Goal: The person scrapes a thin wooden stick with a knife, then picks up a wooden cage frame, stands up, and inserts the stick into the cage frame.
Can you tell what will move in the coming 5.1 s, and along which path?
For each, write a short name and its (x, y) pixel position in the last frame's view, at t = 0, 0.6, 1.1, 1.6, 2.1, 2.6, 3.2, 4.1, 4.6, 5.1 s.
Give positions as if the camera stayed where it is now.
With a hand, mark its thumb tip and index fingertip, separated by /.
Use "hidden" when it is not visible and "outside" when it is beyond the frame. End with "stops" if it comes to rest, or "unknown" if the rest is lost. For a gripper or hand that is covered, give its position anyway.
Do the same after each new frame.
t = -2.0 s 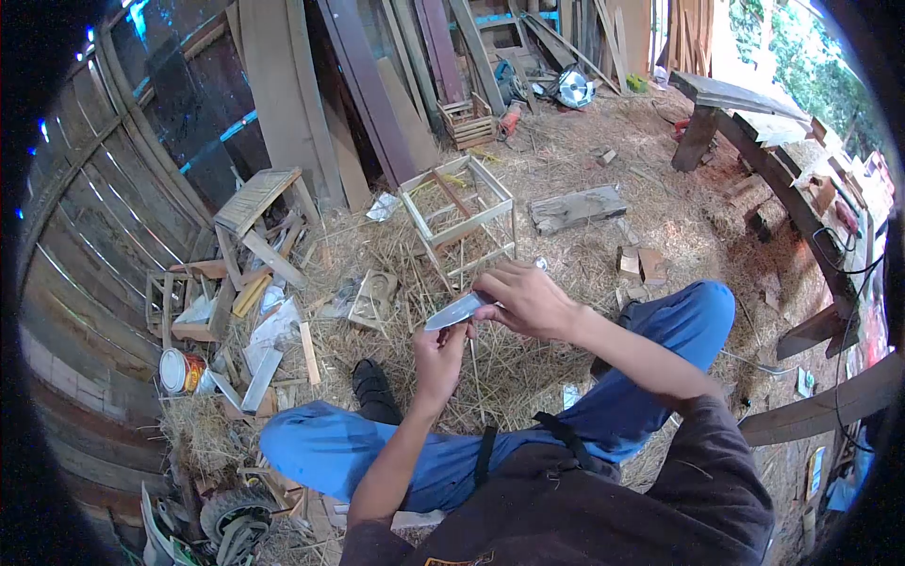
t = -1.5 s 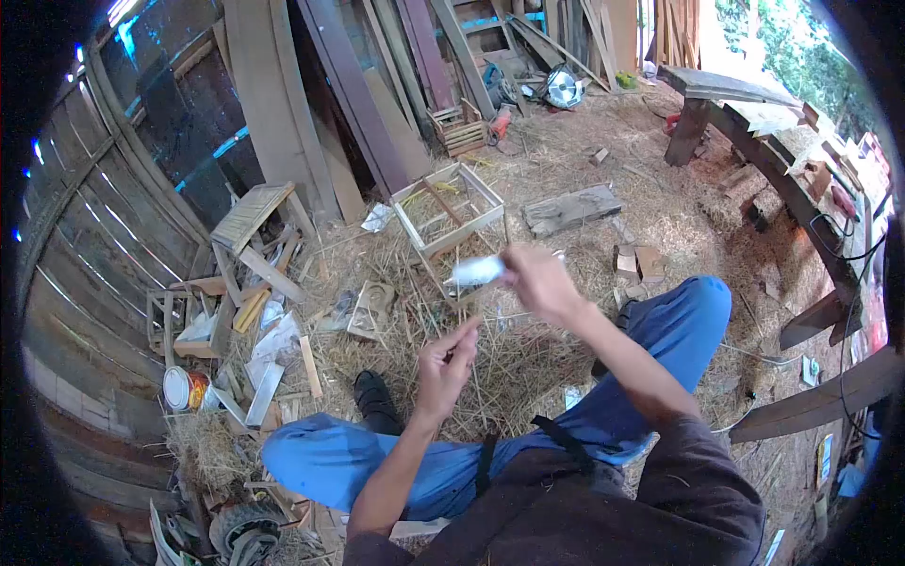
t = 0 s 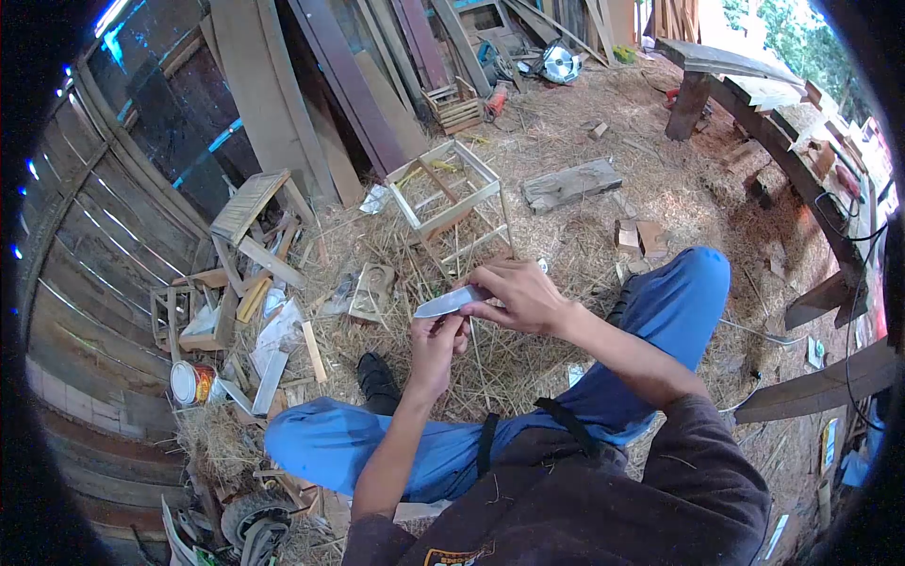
knife with steel blade: (471, 294) (485, 280) (501, 245) (484, 282) (475, 299) (501, 236) (483, 276) (471, 292) (498, 243) (498, 252)
thin wooden stick: (464, 314) (461, 304) (472, 274) (459, 304) (462, 321) (474, 281) (461, 283) (458, 303) (473, 284) (479, 290)
right hand: (469, 310)/(477, 287) (481, 293)/(489, 274) (495, 257)/(508, 238) (478, 296)/(493, 273) (470, 313)/(488, 291) (489, 247)/(513, 235) (489, 274)/(491, 274) (481, 277)/(480, 273) (500, 247)/(503, 249) (498, 256)/(505, 259)

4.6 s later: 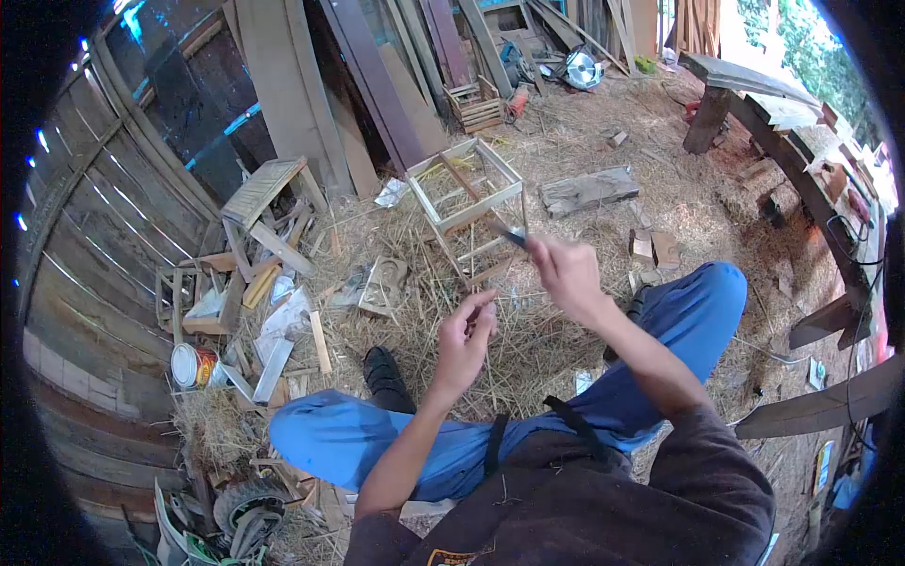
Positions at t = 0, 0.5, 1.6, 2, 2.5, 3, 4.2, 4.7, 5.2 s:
knife with steel blade: (525, 243) (525, 253) (496, 286) (519, 247) (503, 275) (503, 283) (499, 273) (493, 283) (504, 287)
thin wooden stick: (498, 283) (503, 290) (485, 296) (495, 286) (487, 291) (484, 293) (491, 287) (489, 294) (487, 300)
right hand: (527, 248)/(529, 250) (525, 256)/(531, 260) (509, 279)/(503, 275) (519, 254)/(518, 255) (510, 268)/(509, 265) (512, 273)/(510, 271) (513, 261)/(507, 263) (498, 280)/(501, 287) (494, 294)/(509, 299)

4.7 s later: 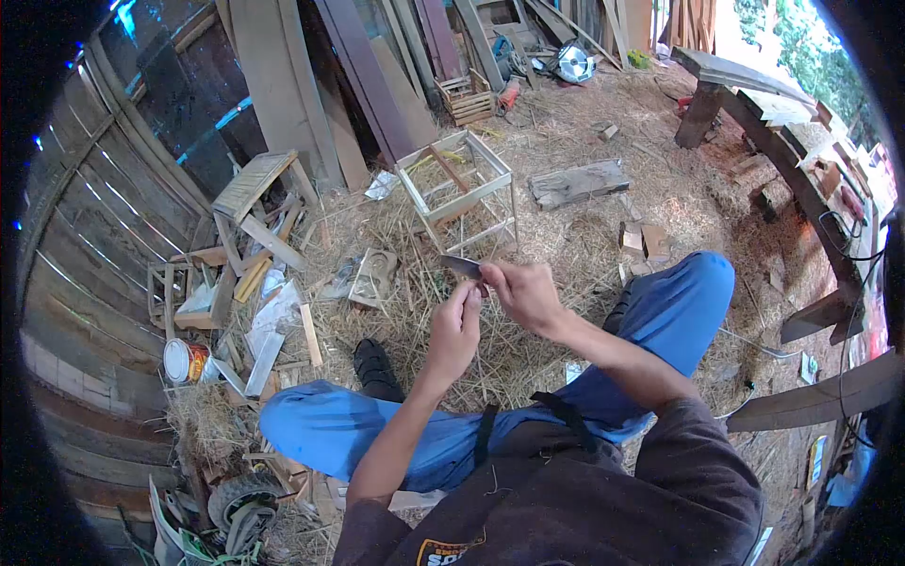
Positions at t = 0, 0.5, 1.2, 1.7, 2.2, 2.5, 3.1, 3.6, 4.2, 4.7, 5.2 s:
knife with steel blade: (481, 272) (491, 276) (526, 221) (535, 222) (505, 255) (525, 217) (526, 221) (544, 202) (530, 205) (504, 238) (489, 260)
thin wooden stick: (477, 283) (474, 289) (506, 241) (509, 241) (502, 238) (505, 243) (511, 243) (521, 247) (513, 244) (495, 266) (480, 274)
right hand: (485, 269)/(489, 276) (481, 283)/(497, 288) (513, 232)/(516, 231) (523, 233)/(525, 233) (503, 250)/(502, 239) (527, 227)/(525, 232) (526, 223)/(523, 231) (547, 201)/(535, 226) (523, 222)/(523, 222) (505, 240)/(511, 248) (494, 265)/(496, 263)

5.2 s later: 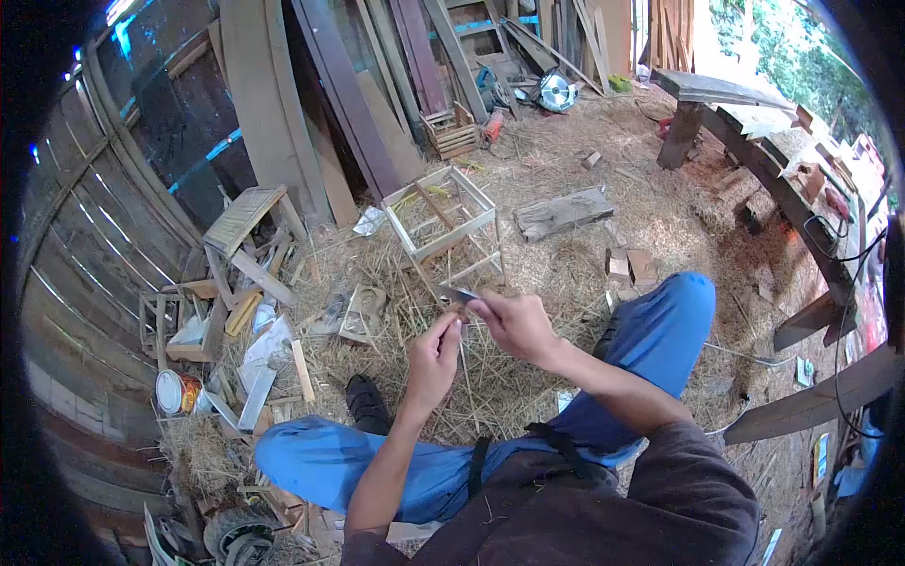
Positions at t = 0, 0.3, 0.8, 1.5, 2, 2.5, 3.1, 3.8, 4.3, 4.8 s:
knife with steel blade: (474, 299) (478, 295) (504, 245) (481, 296) (491, 257) (478, 287) (482, 291) (484, 278) (494, 261) (502, 262)
thin wooden stick: (465, 313) (471, 314) (486, 289) (468, 313) (478, 286) (469, 308) (469, 314) (473, 304) (478, 295) (474, 296)
left hand: (459, 322)/(466, 318) (462, 326)/(468, 324) (466, 330)/(469, 327) (462, 325)/(464, 323) (461, 327)/(465, 328) (460, 328)/(471, 332) stops
right hand: (479, 303)/(481, 301) (485, 293)/(486, 291) (504, 254)/(507, 257) (485, 293)/(490, 293) (492, 264)/(505, 271) (483, 290)/(488, 290) (489, 286)/(496, 293) (484, 285)/(488, 287) (493, 270)/(499, 275) (501, 267)/(505, 271)

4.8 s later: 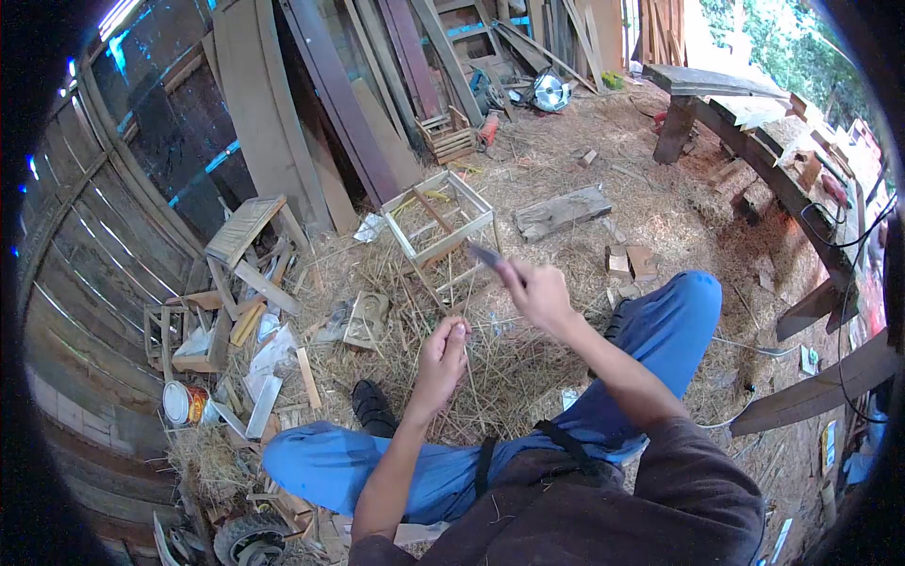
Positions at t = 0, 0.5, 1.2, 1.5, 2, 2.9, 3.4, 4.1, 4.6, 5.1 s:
knife with steel blade: (499, 263) (503, 259) (499, 286) (506, 271) (495, 292) (497, 277) (507, 278) (483, 303) (493, 290) (514, 261)
thin wooden stick: (472, 297) (484, 294) (495, 266) (496, 279) (493, 277) (480, 303) (494, 285) (473, 288) (481, 303) (508, 269)
right hand: (499, 268)/(503, 272) (505, 262)/(510, 270) (500, 283)/(504, 290) (509, 271)/(507, 277) (511, 283)/(498, 279) (497, 271)/(499, 281) (508, 278)/(508, 279) (481, 307)/(493, 304) (478, 304)/(497, 293) (502, 264)/(501, 276)

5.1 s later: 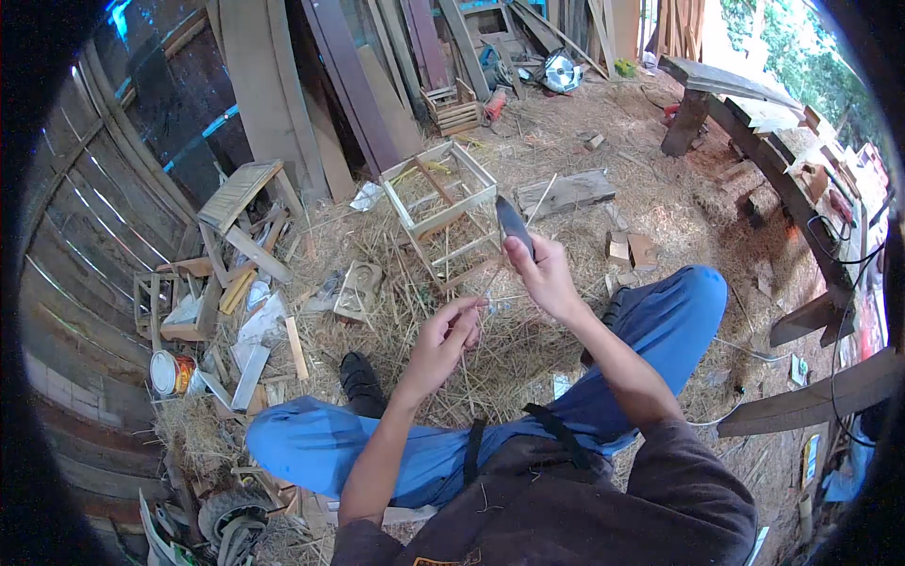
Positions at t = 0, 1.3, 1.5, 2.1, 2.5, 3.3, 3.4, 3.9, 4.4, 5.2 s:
knife with steel blade: (520, 238) (487, 274) (498, 260) (489, 264) (491, 255) (520, 225) (554, 205) (541, 221) (501, 257) (539, 228)
thin wooden stick: (513, 246) (492, 240) (494, 237) (495, 231) (500, 225) (513, 222) (521, 228) (515, 222) (514, 242) (523, 235)
left hand: (476, 312)/(486, 305) (460, 305)/(464, 292) (465, 309)/(469, 296) (465, 304)/(466, 295) (462, 306)/(470, 300) (459, 305)/(464, 298) (461, 307)/(465, 300) (451, 307)/(453, 292) (441, 310)/(443, 296) (453, 310)/(456, 304)
right hand: (508, 240)/(505, 252) (503, 267)/(492, 265) (502, 267)/(499, 263) (487, 273)/(495, 279) (493, 257)/(494, 260) (523, 229)/(517, 239) (554, 209)/(545, 220) (547, 226)/(537, 232) (509, 253)/(507, 258) (546, 220)/(519, 234)

